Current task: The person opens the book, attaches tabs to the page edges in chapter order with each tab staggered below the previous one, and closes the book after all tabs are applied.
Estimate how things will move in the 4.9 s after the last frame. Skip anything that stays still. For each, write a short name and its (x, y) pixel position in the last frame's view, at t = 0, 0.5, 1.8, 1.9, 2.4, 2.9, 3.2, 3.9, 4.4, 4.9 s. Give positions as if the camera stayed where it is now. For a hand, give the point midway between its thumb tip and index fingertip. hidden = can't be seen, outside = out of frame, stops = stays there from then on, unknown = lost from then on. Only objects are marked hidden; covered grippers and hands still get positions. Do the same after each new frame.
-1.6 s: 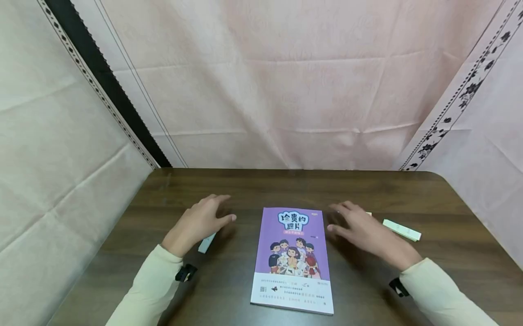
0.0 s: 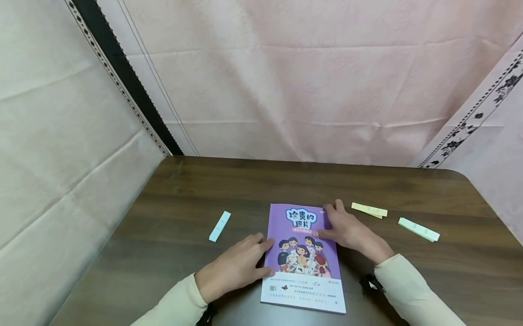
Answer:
light blue sticky tabs: (220, 226) (220, 226) (230, 220) (234, 216) (250, 203) (267, 197) (278, 197) (305, 194) (317, 196) (330, 197)
left hand: (272, 258) (256, 244) (218, 229) (221, 224) (240, 204) (256, 196) (267, 197) (294, 203) (304, 208) (315, 210)

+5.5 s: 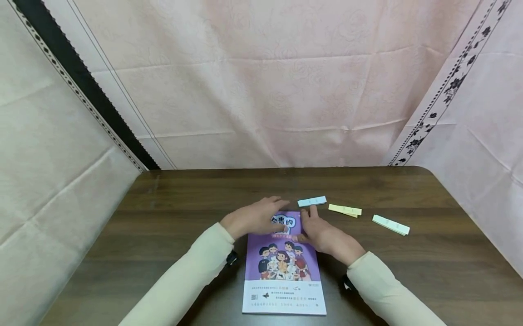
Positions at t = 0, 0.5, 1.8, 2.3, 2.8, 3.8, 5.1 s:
yellow sticky tabs: (345, 210) (345, 210) (345, 210) (342, 226) (344, 253) (344, 279) (344, 279)
right hand: (296, 223) (295, 224) (335, 212) (331, 229) (332, 257) (327, 281) (307, 203)

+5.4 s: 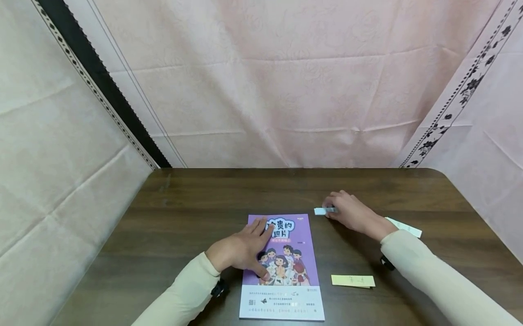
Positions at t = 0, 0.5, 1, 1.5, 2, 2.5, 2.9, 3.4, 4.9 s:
light blue sticky tabs: (328, 211) (337, 231) (342, 248) (344, 255) stops
light green sticky tabs: (404, 227) (404, 227) (404, 227) (404, 227) (402, 227) (396, 225) (370, 221) (347, 215) (339, 213)
right hand: (323, 213) (329, 233) (334, 250) (341, 248) (386, 224) (384, 226) (358, 222) (337, 216) (303, 227)

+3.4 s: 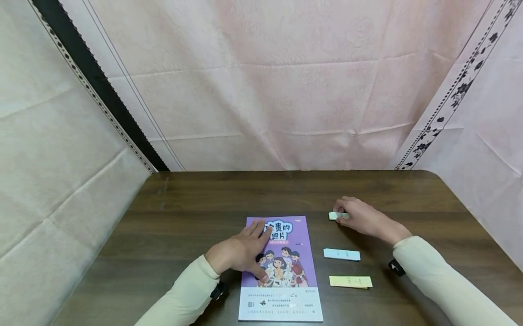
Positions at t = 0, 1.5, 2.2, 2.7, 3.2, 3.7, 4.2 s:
purple illustrated book: (279, 265) (279, 265) (279, 265) (280, 266) (279, 253) stops
right hand: (334, 217) (300, 228) (293, 230) (295, 231) (294, 222) (294, 201) (268, 234)

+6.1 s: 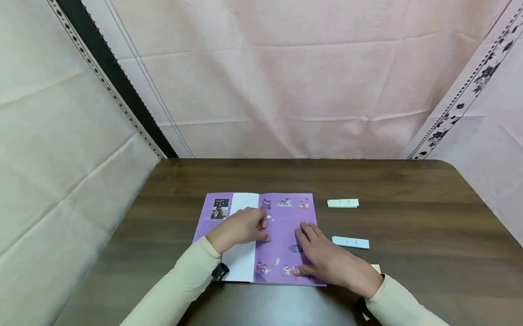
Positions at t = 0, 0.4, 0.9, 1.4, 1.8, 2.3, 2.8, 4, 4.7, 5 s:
left hand: (264, 236) (262, 236) (263, 237) (263, 238) (264, 238) (276, 236) (282, 224) (213, 227) (226, 223) (254, 224)
right hand: (292, 251) (298, 234) (296, 206) (296, 208) (293, 202) (300, 211) (288, 234) (289, 253) stops

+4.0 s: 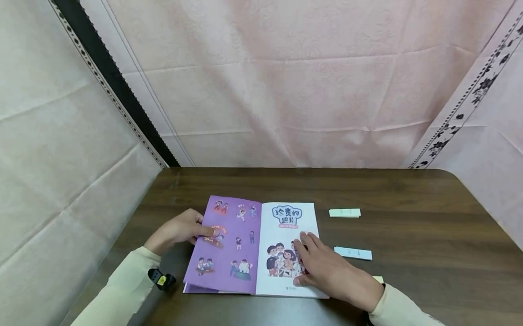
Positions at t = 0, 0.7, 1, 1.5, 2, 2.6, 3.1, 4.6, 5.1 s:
left hand: (215, 235) (228, 232) (257, 233) (274, 236) (276, 238) (277, 238) (277, 238) (248, 223) (212, 236)
right hand: (292, 263) (291, 264) (291, 264) (291, 264) (302, 229) (297, 215) (301, 203) (277, 263) (276, 273)

